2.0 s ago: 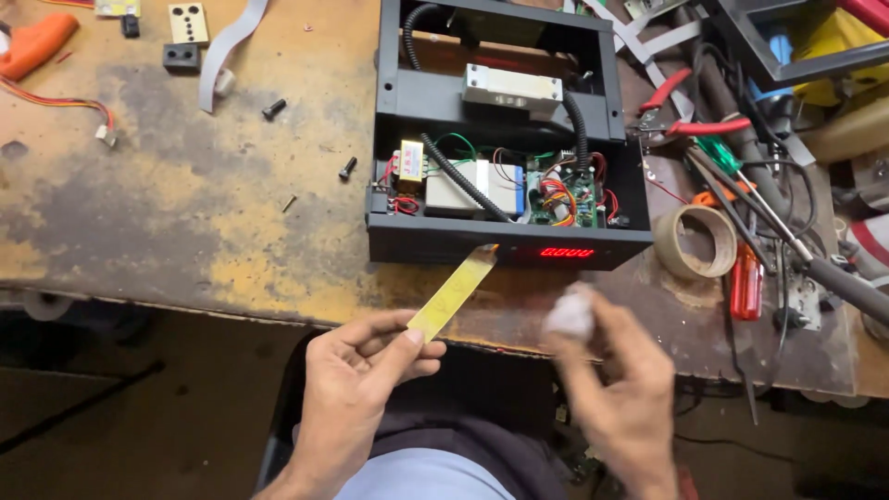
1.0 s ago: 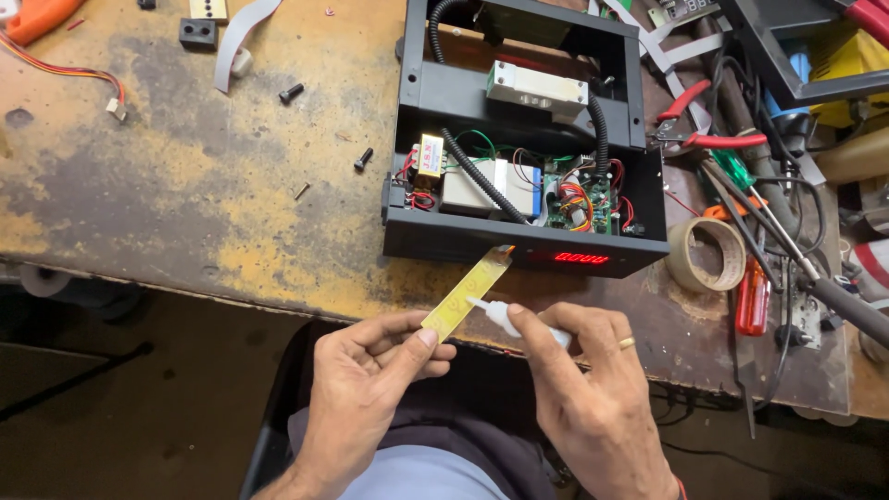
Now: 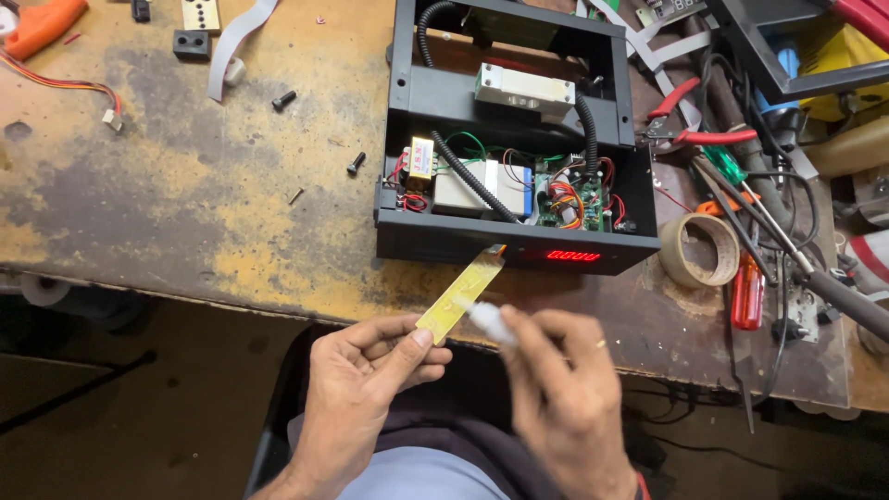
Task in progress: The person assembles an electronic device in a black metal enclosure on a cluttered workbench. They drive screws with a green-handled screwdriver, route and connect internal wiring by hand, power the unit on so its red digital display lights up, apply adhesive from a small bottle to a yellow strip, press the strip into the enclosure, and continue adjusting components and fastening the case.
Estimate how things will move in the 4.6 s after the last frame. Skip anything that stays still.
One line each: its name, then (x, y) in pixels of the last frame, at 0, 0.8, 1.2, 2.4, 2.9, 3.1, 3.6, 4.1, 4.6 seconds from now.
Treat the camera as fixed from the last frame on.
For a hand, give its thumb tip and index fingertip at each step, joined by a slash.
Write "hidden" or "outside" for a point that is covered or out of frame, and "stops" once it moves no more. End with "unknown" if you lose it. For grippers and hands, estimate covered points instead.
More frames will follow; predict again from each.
black metal enclosure with red display: (510, 139) (510, 139) (510, 139) (510, 139) (510, 139) (528, 141) (600, 141) (622, 131) (626, 134)
yellow keypad strip: (458, 297) (460, 298) (461, 297) (471, 293) (471, 310) (471, 310) (471, 310) (471, 310) (686, 243)
small white glue bottle: (492, 324) (503, 322) (518, 317) (724, 164) (732, 161) (795, 199) (645, 326) (619, 259) (669, 244)
left hand: (419, 335)/(431, 316) (420, 333)/(432, 317) (420, 333)/(431, 317) (409, 317)/(408, 295) (375, 251)/(411, 188) (373, 236)/(427, 191) (463, 246)/(487, 136) (523, 241)/(536, 90) (533, 236)/(540, 27)
right hand: (510, 345)/(512, 306) (510, 341)/(522, 304) (520, 332)/(532, 297) (715, 172)/(744, 160) (711, 172)/(736, 155) (765, 211)/(782, 193) (645, 347)/(666, 302) (622, 312)/(671, 277) (683, 305)/(747, 261)

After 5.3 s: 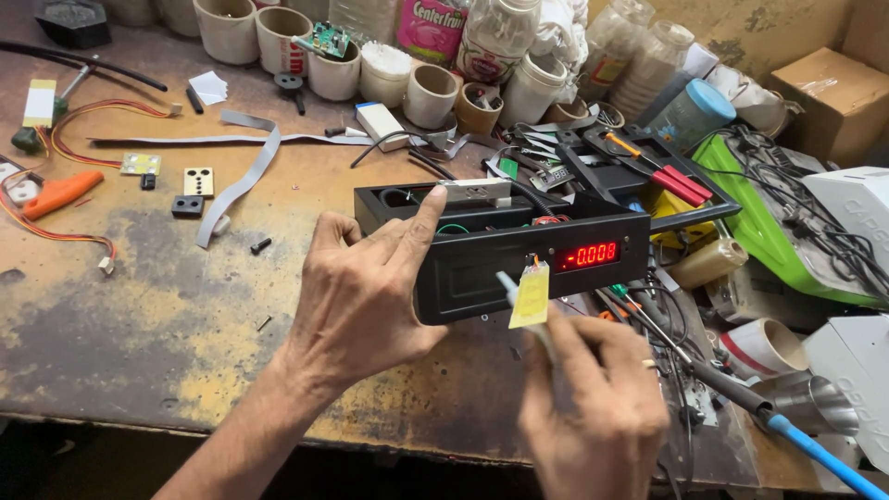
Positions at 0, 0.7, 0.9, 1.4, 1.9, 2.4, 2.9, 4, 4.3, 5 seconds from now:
black metal enclosure with red display: (506, 247) (507, 241) (506, 235) (508, 223) (511, 226) (510, 228) (523, 221) (508, 230) (478, 229) (440, 248)
yellow keypad strip: (531, 297) (510, 261) (512, 264) (489, 241) (514, 246) (495, 252) (499, 260) (499, 260) (499, 260) (385, 356)
small white glue bottle: (542, 331) (536, 299) (547, 297) (531, 286) (558, 292) (535, 313) (612, 382) (600, 280) (598, 281) (593, 282)
left hand: (449, 312)/(431, 182) (443, 311)/(432, 167) (443, 299)/(431, 159) (453, 290)/(428, 148) (451, 294)/(432, 149) (452, 295)/(433, 153) (450, 297)/(442, 167) (433, 279)/(430, 164) (404, 292)/(403, 160) (346, 381)/(324, 354)
right hand: (530, 343)/(546, 305) (532, 312)/(544, 280) (547, 303)/(562, 268) (530, 293)/(537, 255) (551, 291)/(569, 264) (529, 308)/(552, 280) (615, 398)/(626, 372) (594, 286)/(621, 273) (521, 308)/(593, 195) (486, 352)/(490, 300)

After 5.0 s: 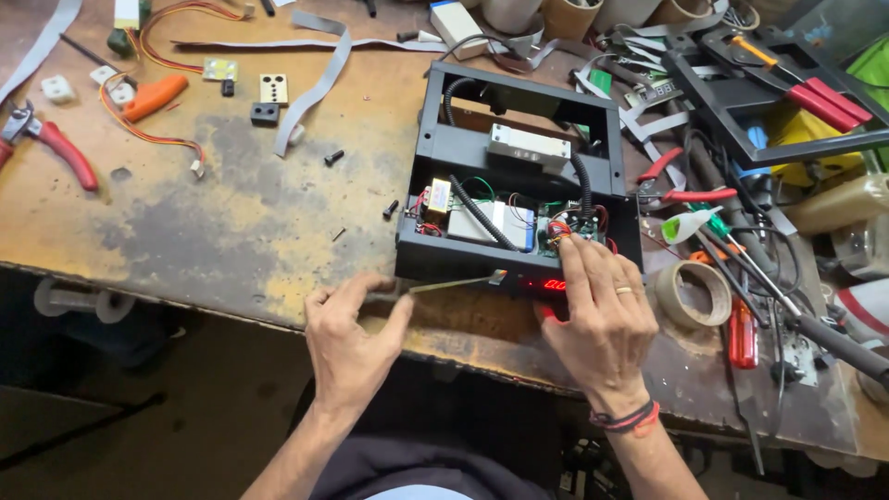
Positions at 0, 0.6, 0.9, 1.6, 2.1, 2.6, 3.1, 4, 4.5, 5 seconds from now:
yellow keypad strip: (453, 283) (458, 286) (464, 301) (459, 288) (457, 287) (464, 286) (458, 284) stops
left hand: (413, 305)/(394, 277) (414, 298)/(410, 285) (429, 321)/(426, 308) (427, 294)/(412, 280) (424, 287)/(414, 278) (424, 285)/(415, 279) (419, 283)/(411, 275) (415, 279)/(402, 263) (423, 265)/(436, 230) (426, 266)/(437, 229)
right hand: (555, 293)/(565, 237) (502, 295)/(549, 246) (503, 292)/(546, 248) (501, 293)/(546, 249) (496, 297)/(543, 250) (500, 292)/(550, 249) (498, 289)/(542, 264) (496, 291)/(541, 264) (495, 282)/(543, 258) (471, 291)/(511, 247)

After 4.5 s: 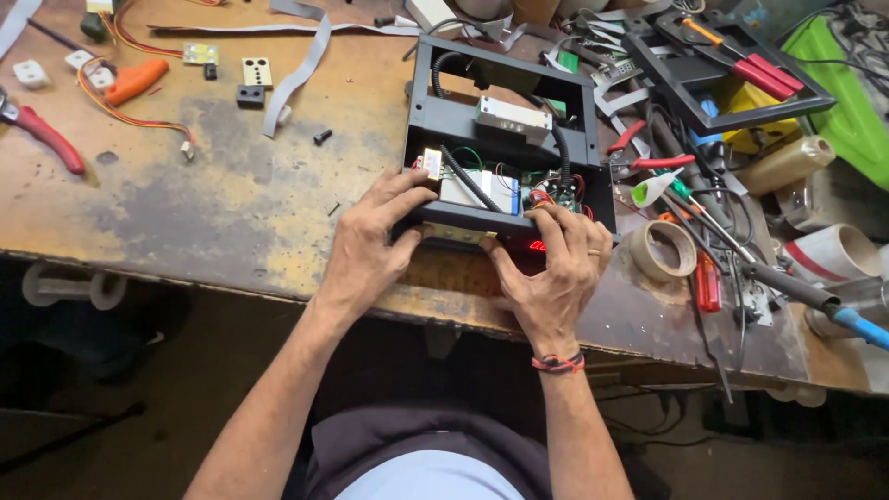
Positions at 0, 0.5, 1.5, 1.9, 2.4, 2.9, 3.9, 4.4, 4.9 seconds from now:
yellow keypad strip: (457, 235) (456, 235) (456, 232) (457, 232) (455, 232) (457, 222) (466, 221) stops
left hand: (420, 231)/(432, 196) (423, 231)/(433, 195) (422, 228)/(430, 196) (426, 227)/(430, 199) (424, 225)/(433, 201) (430, 215)/(434, 190) (447, 215)/(433, 192) stops
right hand: (488, 241)/(530, 216) (466, 251)/(501, 208) (467, 247)/(497, 210) (465, 245)/(498, 211) (469, 245)/(501, 213) (473, 236)/(502, 203) (486, 255)/(502, 188) (483, 227)/(502, 193) (483, 225)/(501, 192)

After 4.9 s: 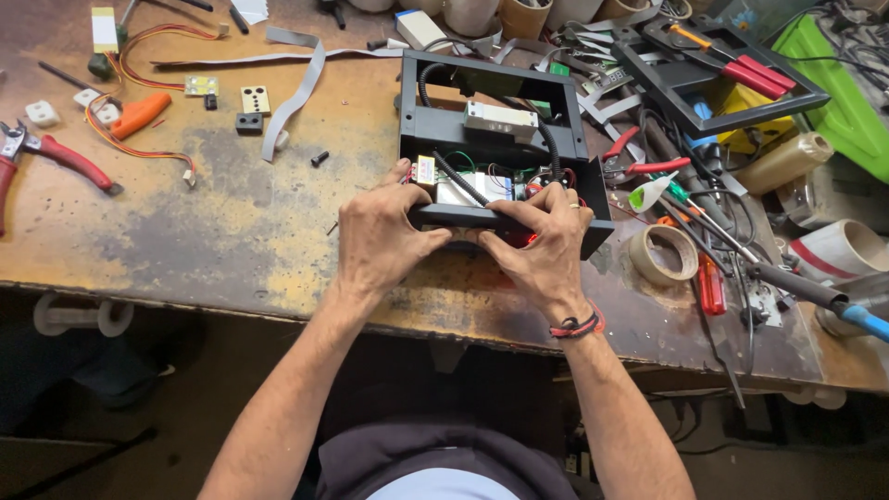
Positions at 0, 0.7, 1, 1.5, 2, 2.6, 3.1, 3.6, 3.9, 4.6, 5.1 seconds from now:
left hand: (441, 228)/(426, 208) (444, 230)/(427, 206) (443, 227)/(427, 205) (443, 237)/(427, 204) (434, 233)/(423, 203) stops
right hand: (478, 241)/(495, 207) (478, 240)/(496, 207) (475, 244)/(495, 211) (471, 243)/(495, 210) stops

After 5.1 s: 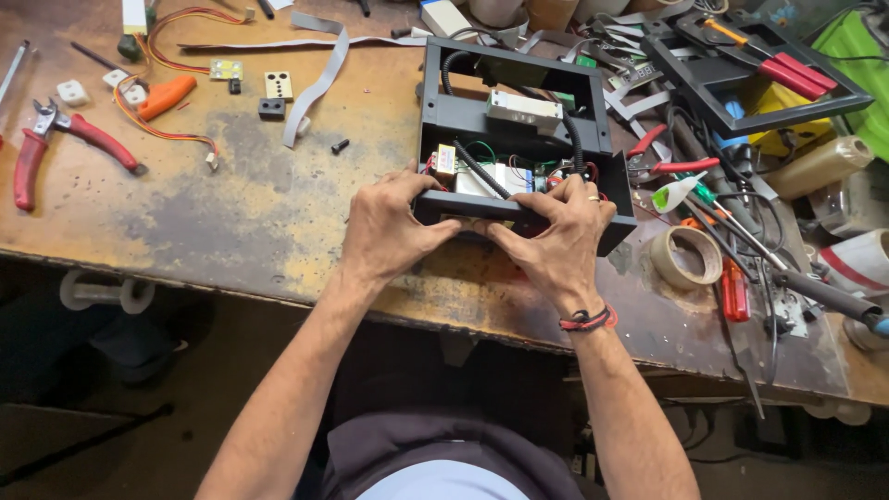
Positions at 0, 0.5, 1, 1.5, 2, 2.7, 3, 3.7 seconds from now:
black metal enclosure with red display: (518, 147) (519, 145) (521, 145) (524, 154) (526, 151) (536, 151) (532, 152) (532, 137)
red-handled crimping tool with orange-handled tool: (763, 57) (763, 57) (763, 57) (763, 57) (763, 57) (742, 80) (770, 17) (483, 72)
left hand: (451, 220)/(441, 189) (452, 218)/(437, 186) (452, 218)/(439, 185) (452, 228)/(438, 185) (455, 225)/(442, 190) (464, 230)/(447, 188) stops
right hand: (486, 234)/(517, 204) (482, 234)/(516, 203) (482, 233)/(518, 204) (495, 238)/(525, 202) (584, 154)/(613, 118) (751, 120)/(777, 107) (793, 48)/(807, 63) (460, 132)/(476, 93)

